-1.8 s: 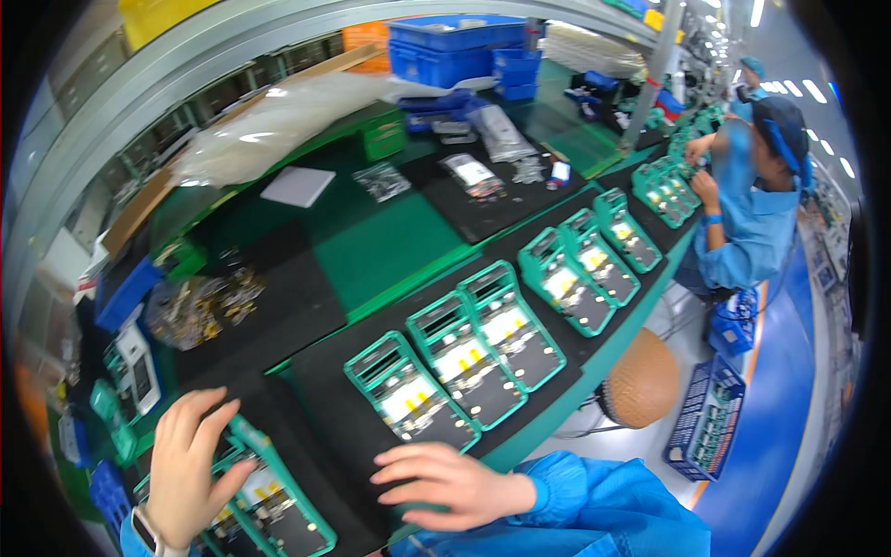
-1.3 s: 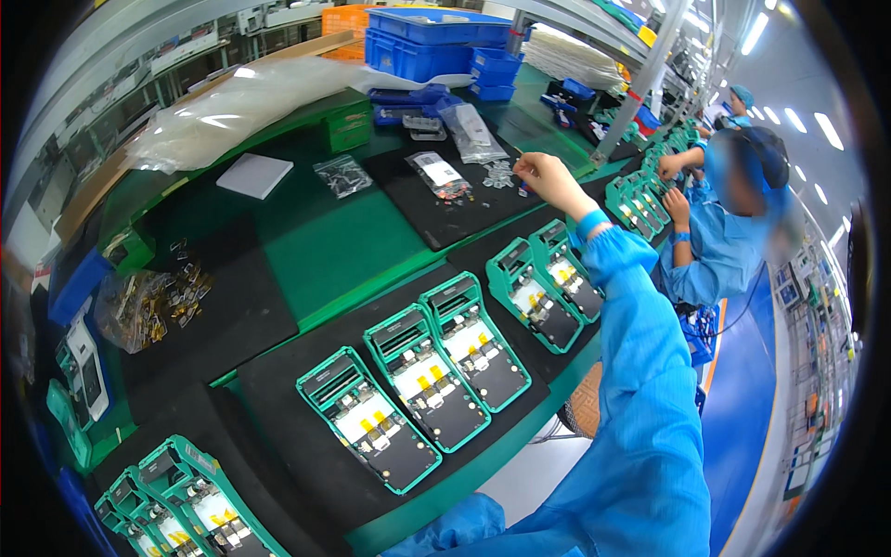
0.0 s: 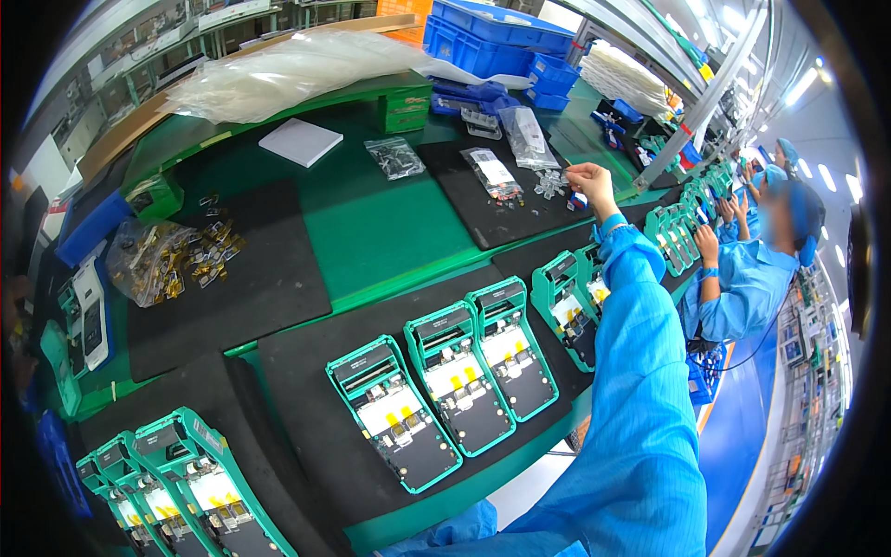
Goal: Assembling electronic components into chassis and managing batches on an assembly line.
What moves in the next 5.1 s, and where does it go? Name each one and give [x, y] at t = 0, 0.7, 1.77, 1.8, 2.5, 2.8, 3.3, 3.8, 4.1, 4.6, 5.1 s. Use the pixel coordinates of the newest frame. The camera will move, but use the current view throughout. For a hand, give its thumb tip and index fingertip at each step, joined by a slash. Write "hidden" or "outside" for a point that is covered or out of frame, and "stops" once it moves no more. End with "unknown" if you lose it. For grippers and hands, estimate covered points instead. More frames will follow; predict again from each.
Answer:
small clear plastic piece: [564, 171] [429, 400] [407, 387] [407, 387] [408, 389] [409, 388] [401, 384] hidden hidden hidden hidden
right hand: [564, 174]/[564, 170] [446, 405]/[444, 395] [422, 395]/[424, 395] [423, 396]/[424, 395] [419, 398]/[416, 389] [420, 395]/[418, 388] [411, 386]/[421, 381] [417, 382]/[360, 335] [414, 380]/[360, 332] [433, 385]/[386, 335] [408, 383]/[363, 335]

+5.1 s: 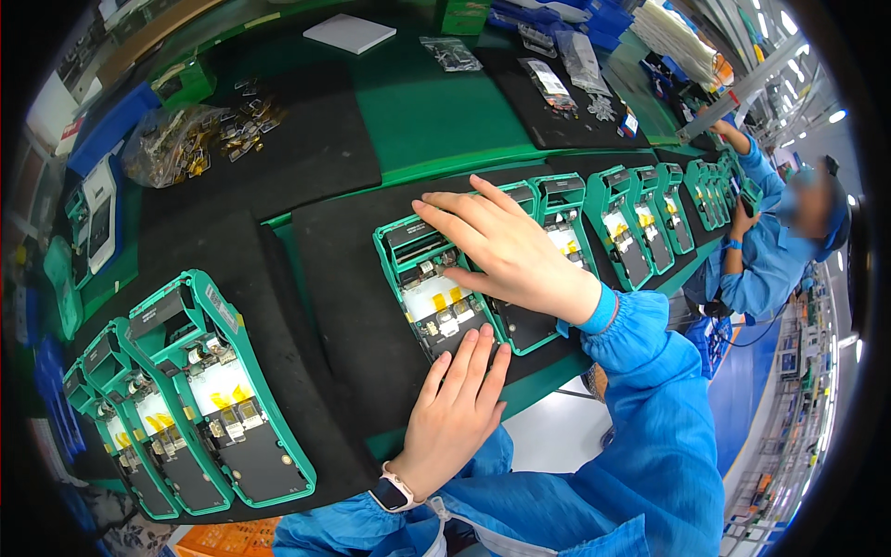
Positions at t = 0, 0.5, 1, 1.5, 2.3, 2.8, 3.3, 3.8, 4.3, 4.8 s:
small clear plastic piece: hidden hidden hidden [617, 134] [521, 261] [505, 276] [548, 276] [515, 250] stops
right hand: [455, 274]/[418, 209] [638, 131]/[637, 125] [613, 138]/[620, 135] [616, 134]/[623, 134] [534, 273]/[517, 256] [512, 292]/[502, 276] [566, 273]/[565, 270] [524, 264]/[523, 256] [528, 264]/[529, 257] [537, 264]/[526, 256]

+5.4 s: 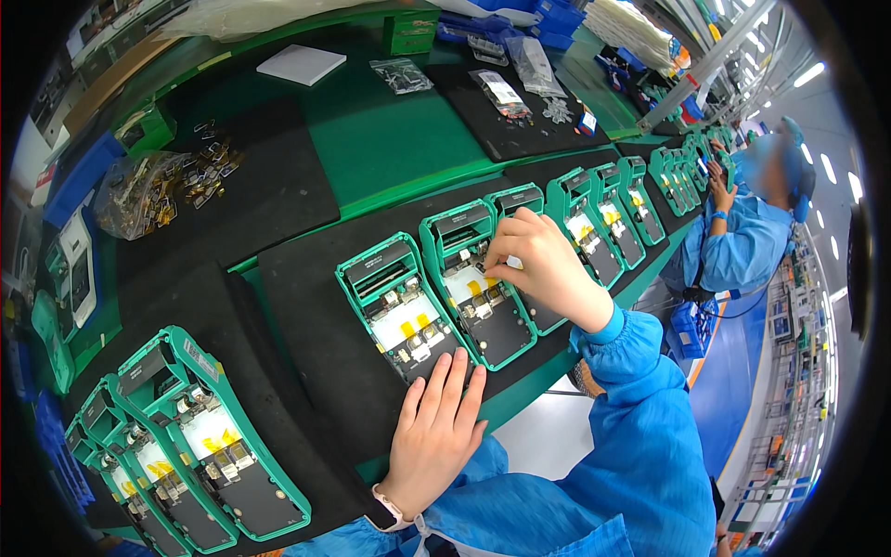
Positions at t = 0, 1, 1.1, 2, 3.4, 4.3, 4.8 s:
small clear plastic piece: hidden hidden hidden hidden hidden [513, 128] [517, 207]
left hand: [479, 427]/[480, 372] [480, 426]/[480, 372] [480, 426]/[480, 372] [488, 409]/[495, 360] [485, 410]/[498, 364] stops
right hand: [495, 274]/[492, 267] [490, 309]/[486, 268] [492, 307]/[482, 265] [486, 306]/[479, 267] [484, 259]/[445, 202] [511, 133]/[519, 128] [524, 210]/[514, 203]

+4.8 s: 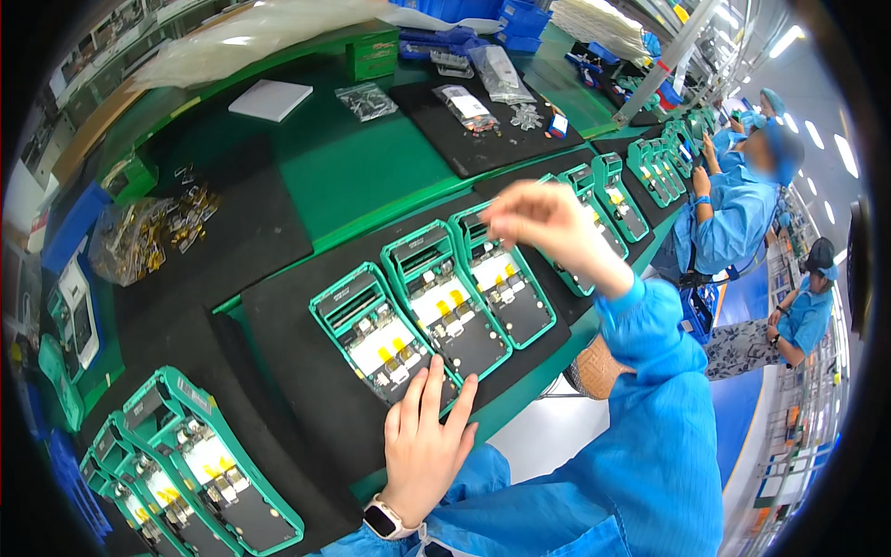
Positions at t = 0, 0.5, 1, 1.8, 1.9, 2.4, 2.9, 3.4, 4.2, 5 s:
small clear plastic piece: [484, 224] [449, 310] [430, 302] [429, 297] hidden hidden hidden hidden hidden hidden
small clear plastic piece: hidden hidden hidden hidden hidden hidden hidden [518, 143] [511, 137] [419, 293]
right hand: [491, 227]/[481, 220] [463, 309]/[442, 299] [441, 305]/[439, 299] [445, 306]/[432, 281] [444, 299]/[418, 252] [432, 296]/[387, 242] [484, 198]/[471, 149] [514, 147]/[518, 140] [518, 143]/[515, 139] [422, 304]/[420, 289]

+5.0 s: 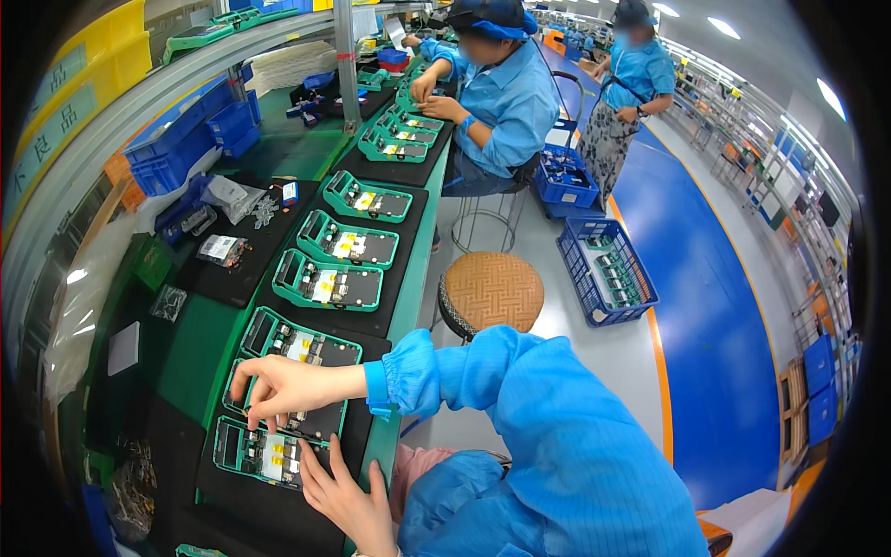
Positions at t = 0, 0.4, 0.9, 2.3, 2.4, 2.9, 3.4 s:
small clear plastic piece: [248, 414] [249, 428] [271, 458] stops
right hand: [251, 419]/[250, 410] [257, 425]/[244, 417] [278, 455]/[272, 451] [288, 456]/[280, 456] [284, 457]/[279, 454] [283, 459]/[278, 455] [296, 458]/[276, 459]

